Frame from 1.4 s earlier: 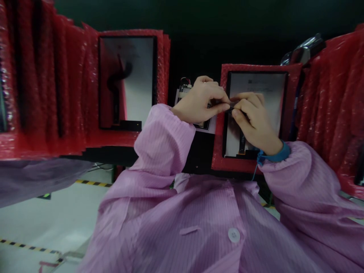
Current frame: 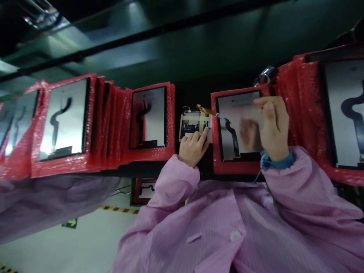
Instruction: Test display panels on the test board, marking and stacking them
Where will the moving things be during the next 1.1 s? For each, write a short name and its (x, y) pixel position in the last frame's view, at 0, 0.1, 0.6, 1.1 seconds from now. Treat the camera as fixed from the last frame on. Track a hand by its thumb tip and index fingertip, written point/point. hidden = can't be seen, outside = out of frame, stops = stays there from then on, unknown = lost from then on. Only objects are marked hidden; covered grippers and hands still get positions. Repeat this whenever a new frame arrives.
display panel with black ribbon cable: (241, 126) (241, 126) (243, 127) (207, 127)
left hand: (210, 140)/(208, 128) (210, 140)/(207, 129) (227, 156)/(225, 143) (182, 118)/(199, 104)
right hand: (270, 106)/(254, 106) (272, 119)/(261, 116) (264, 145)/(271, 135) (221, 164)/(219, 136)

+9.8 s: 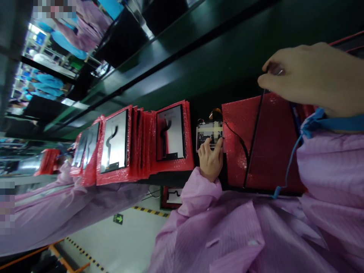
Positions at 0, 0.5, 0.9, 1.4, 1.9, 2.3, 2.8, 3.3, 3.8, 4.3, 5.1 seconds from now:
display panel with black ribbon cable: hidden (281, 139) (270, 138) (260, 138) stops
orange test ribbon cable: (215, 112) (215, 112) (215, 112) (215, 112) (222, 126) (219, 127) (216, 130) (218, 130) (219, 129) (218, 124) (215, 104)
left hand: (221, 148)/(221, 138) (231, 155)/(231, 143) (230, 152)/(231, 140) (228, 145)/(231, 136) (230, 123)/(230, 119) (227, 126)/(227, 125) (224, 131)/(224, 135) (224, 131)/(224, 137) (224, 131)/(224, 136) (215, 122)/(217, 126) (251, 166)/(234, 143)

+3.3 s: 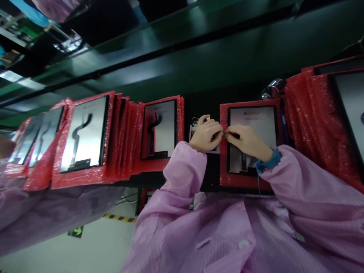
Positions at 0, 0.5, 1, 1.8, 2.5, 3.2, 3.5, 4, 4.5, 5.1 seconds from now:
display panel with black ribbon cable: (253, 141) (253, 141) (253, 141) (251, 140) (182, 126) (162, 132) stops
red bubble-wrap sleeve: (253, 145) (253, 145) (253, 145) (250, 145) (180, 131) (161, 135) stops
display panel with black ribbon cable: (354, 120) (354, 120) (354, 120) (354, 120) (354, 120) (354, 120) (354, 120) (354, 120) (354, 120) outside
red bubble-wrap sleeve: (347, 127) (347, 127) (347, 127) (347, 127) (347, 127) (347, 127) (347, 127) (347, 127) (363, 138) outside
orange test ribbon cable: (218, 130) (217, 129) (215, 123) (212, 103) stops
left hand: (221, 132)/(219, 137) (220, 132)/(219, 137) (212, 121)/(213, 126) (243, 167)/(230, 144) (168, 144)/(163, 141) (143, 152)/(137, 145) (150, 165)/(142, 154) (246, 173)/(255, 164) (331, 189)/(331, 170) outside
right hand: (226, 135)/(226, 139) (224, 134)/(226, 140) (232, 126)/(234, 135) (266, 96)/(254, 97) (277, 90)/(273, 75) (269, 99)/(275, 78) (269, 103)/(275, 78) (292, 158)/(298, 139) (344, 180)/outside outside

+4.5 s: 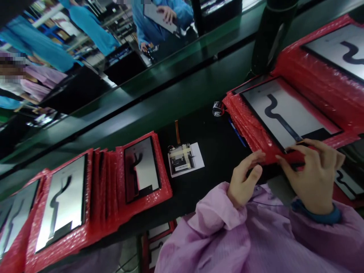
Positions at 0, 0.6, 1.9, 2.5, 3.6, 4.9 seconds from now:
display panel with black ribbon cable: (286, 115) (289, 117) (219, 151) stops
red bubble-wrap sleeve: (286, 121) (288, 122) (220, 156) stops
blue marker pen: (237, 133) (237, 133) hidden hidden hidden (328, 116)
small blue pen cap: hidden hidden hidden hidden (205, 184) (208, 177)
left hand: (261, 165)/(264, 151) (281, 144)/(275, 136) (212, 183)/(206, 168) (213, 183)/(211, 172) (207, 184)/(209, 192) (209, 178)/(211, 177)
right hand: (275, 155)/(290, 147) (291, 153)/(291, 159) (246, 158)/(241, 152) (236, 137)/(239, 134) unknown

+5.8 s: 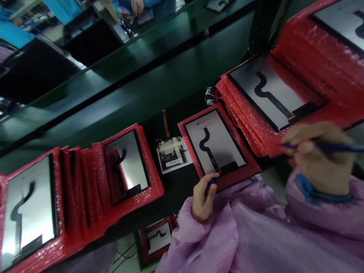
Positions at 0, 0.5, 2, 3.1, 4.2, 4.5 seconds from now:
blue marker pen: (327, 147) (253, 165) hidden (219, 114) stops
small blue pen cap: (212, 181) (228, 184) hidden hidden hidden hidden
orange test ribbon cable: (166, 124) (166, 124) (166, 124) (153, 126) (185, 138) (188, 138)
left hand: (213, 183)/(217, 176) (230, 187)/(235, 180) (210, 169)/(203, 157) (159, 123)/(163, 121) (184, 136)/(185, 142) (186, 140)/(187, 145)
right hand: (300, 139)/(294, 143) (230, 165)/(236, 178) (222, 116)/(222, 103) (198, 145)/(194, 126) (189, 141)/(196, 144) (191, 141)/(196, 144)

